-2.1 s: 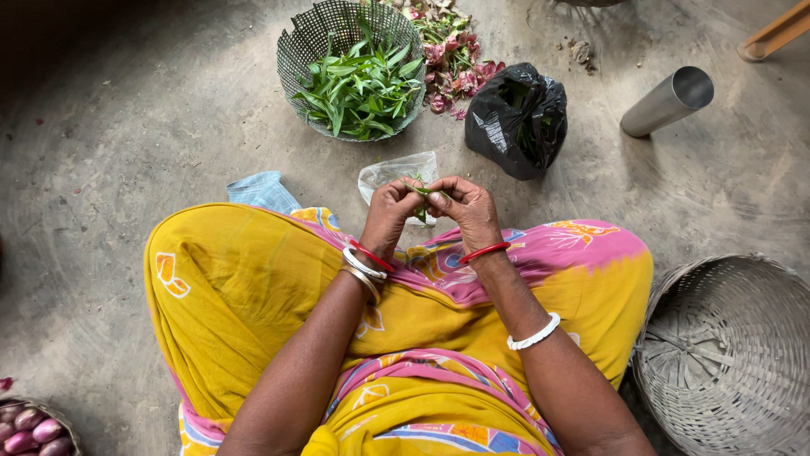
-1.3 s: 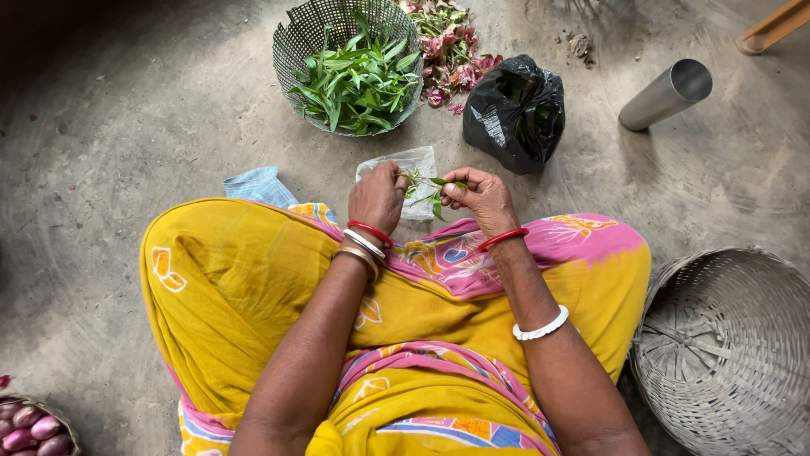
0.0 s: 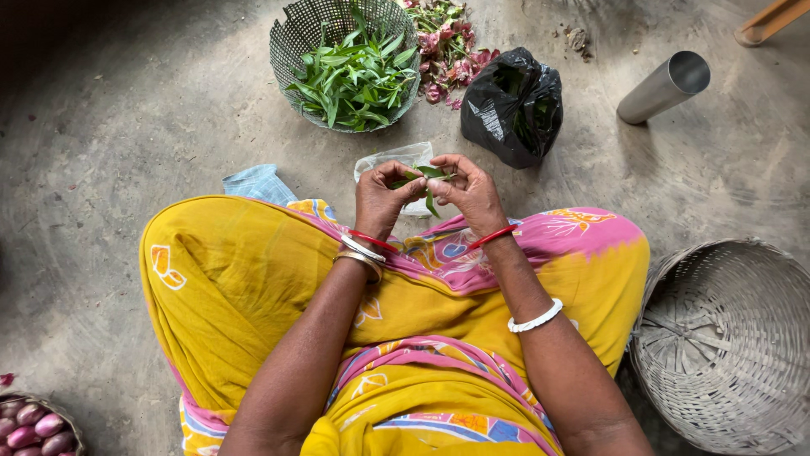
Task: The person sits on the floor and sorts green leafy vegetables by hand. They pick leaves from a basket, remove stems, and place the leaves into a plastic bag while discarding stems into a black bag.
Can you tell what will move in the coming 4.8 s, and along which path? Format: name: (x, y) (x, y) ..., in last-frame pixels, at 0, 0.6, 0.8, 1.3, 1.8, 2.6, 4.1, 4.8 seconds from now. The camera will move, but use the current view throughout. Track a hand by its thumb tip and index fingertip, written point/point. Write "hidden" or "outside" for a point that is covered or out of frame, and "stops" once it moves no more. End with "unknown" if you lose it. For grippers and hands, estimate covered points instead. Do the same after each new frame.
left hand: (423, 181)/(419, 178) (425, 182)/(427, 175) (434, 190)/(427, 181) (428, 189)/(425, 186) (421, 188)/(419, 193) (429, 182)/(414, 163) (421, 200)/(424, 193) (432, 205)/(423, 155)
right hand: (434, 186)/(434, 164) (439, 185)/(437, 175) (439, 186)/(436, 176) (439, 186)/(436, 179) (433, 188)/(429, 180) (445, 180)/(440, 174) (527, 99)/(524, 88) (486, 167)/(484, 155)

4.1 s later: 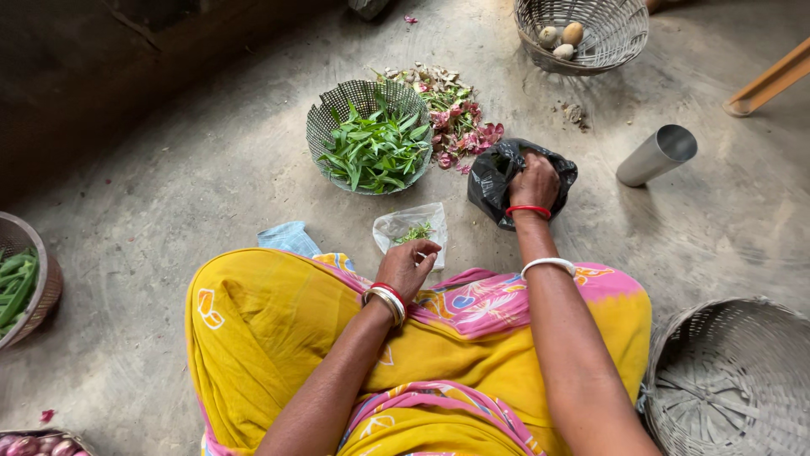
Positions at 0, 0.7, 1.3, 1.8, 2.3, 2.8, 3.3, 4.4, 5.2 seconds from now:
green sprig with long leaves: hidden (475, 235) (445, 246) (443, 249) (433, 267) (435, 266) (435, 276) (446, 265) (449, 261)
left hand: (432, 255)/(435, 248) (442, 260)/(433, 216) (437, 246)/(435, 235) (438, 243)/(433, 230) (431, 237)/(433, 236) (431, 236)/(429, 237) (435, 247)/(432, 245) (426, 235)/(425, 233) (435, 250)/(434, 242)
right hand: (528, 165)/(524, 156) (491, 225)/(489, 214) (457, 229)/(447, 229) (448, 231)/(446, 226) (444, 240)/(441, 242) (441, 245)/(439, 246) (442, 251)/(442, 249) (454, 239)/(444, 249) (446, 245)/(444, 247)

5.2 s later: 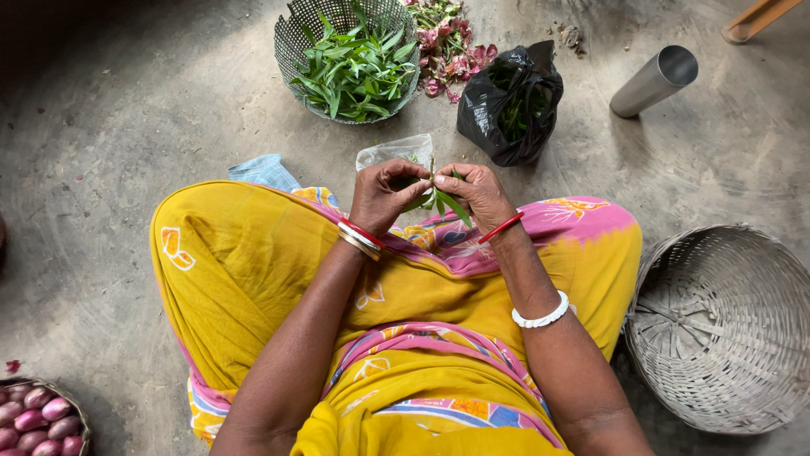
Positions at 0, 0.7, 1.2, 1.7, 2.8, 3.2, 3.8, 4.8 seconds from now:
green sprig with long leaves: (440, 198) (437, 195) (433, 188) (432, 183) (427, 171) (427, 172) (418, 179) (431, 176)
left hand: (427, 185)/(425, 176) (426, 182)/(425, 173) (424, 184)/(422, 170) (418, 178)/(418, 169) (418, 179)/(417, 179) (419, 180)/(417, 179) (413, 182)/(417, 179) (390, 152)/(387, 137)

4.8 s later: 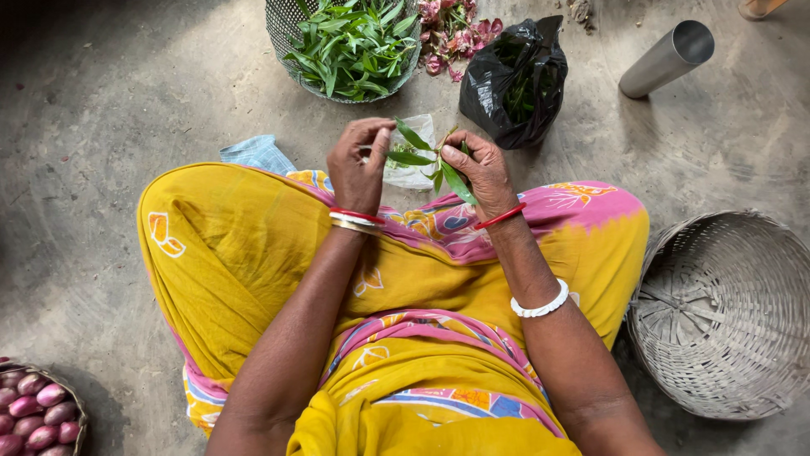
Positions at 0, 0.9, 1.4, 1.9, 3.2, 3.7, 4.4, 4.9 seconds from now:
green sprig with long leaves: (434, 160) (433, 164) (440, 166) (440, 168) (428, 186) (425, 178) (437, 139) hidden
left hand: (392, 133)/(389, 117) (424, 163)/(422, 148) (420, 169)/(421, 162) (428, 169)/(421, 160) (419, 159)/(420, 152) (418, 150)/(417, 145) (388, 132)/(396, 130) (408, 150)/(413, 142)
right hand: (446, 151)/(443, 150) (436, 164)/(434, 150) (442, 168)/(436, 151) (440, 170)/(433, 152) (422, 167)/(417, 171) (432, 153)/(427, 160) (441, 103)/(437, 116) outside

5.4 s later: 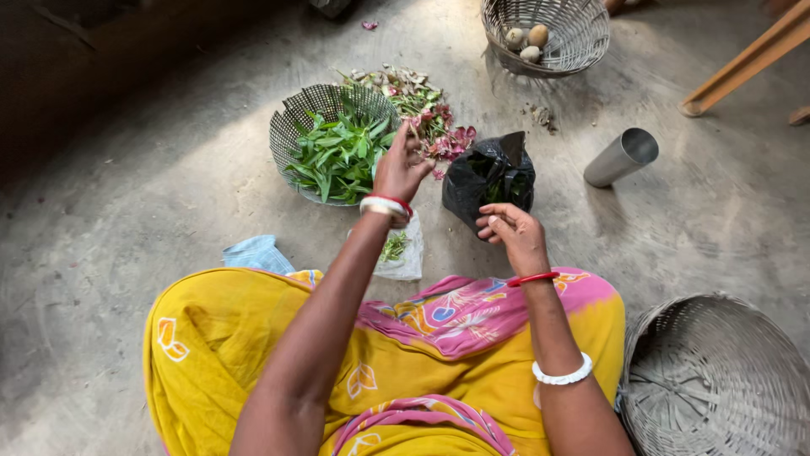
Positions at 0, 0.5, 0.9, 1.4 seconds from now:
left hand: (433, 163)/(408, 125) (389, 168)/(383, 147) (397, 171)/(387, 177) outside/(429, 429)
right hand: (495, 221)/(485, 212) (452, 240)/(447, 231) (450, 238)/(442, 230) (463, 316)/(454, 302)

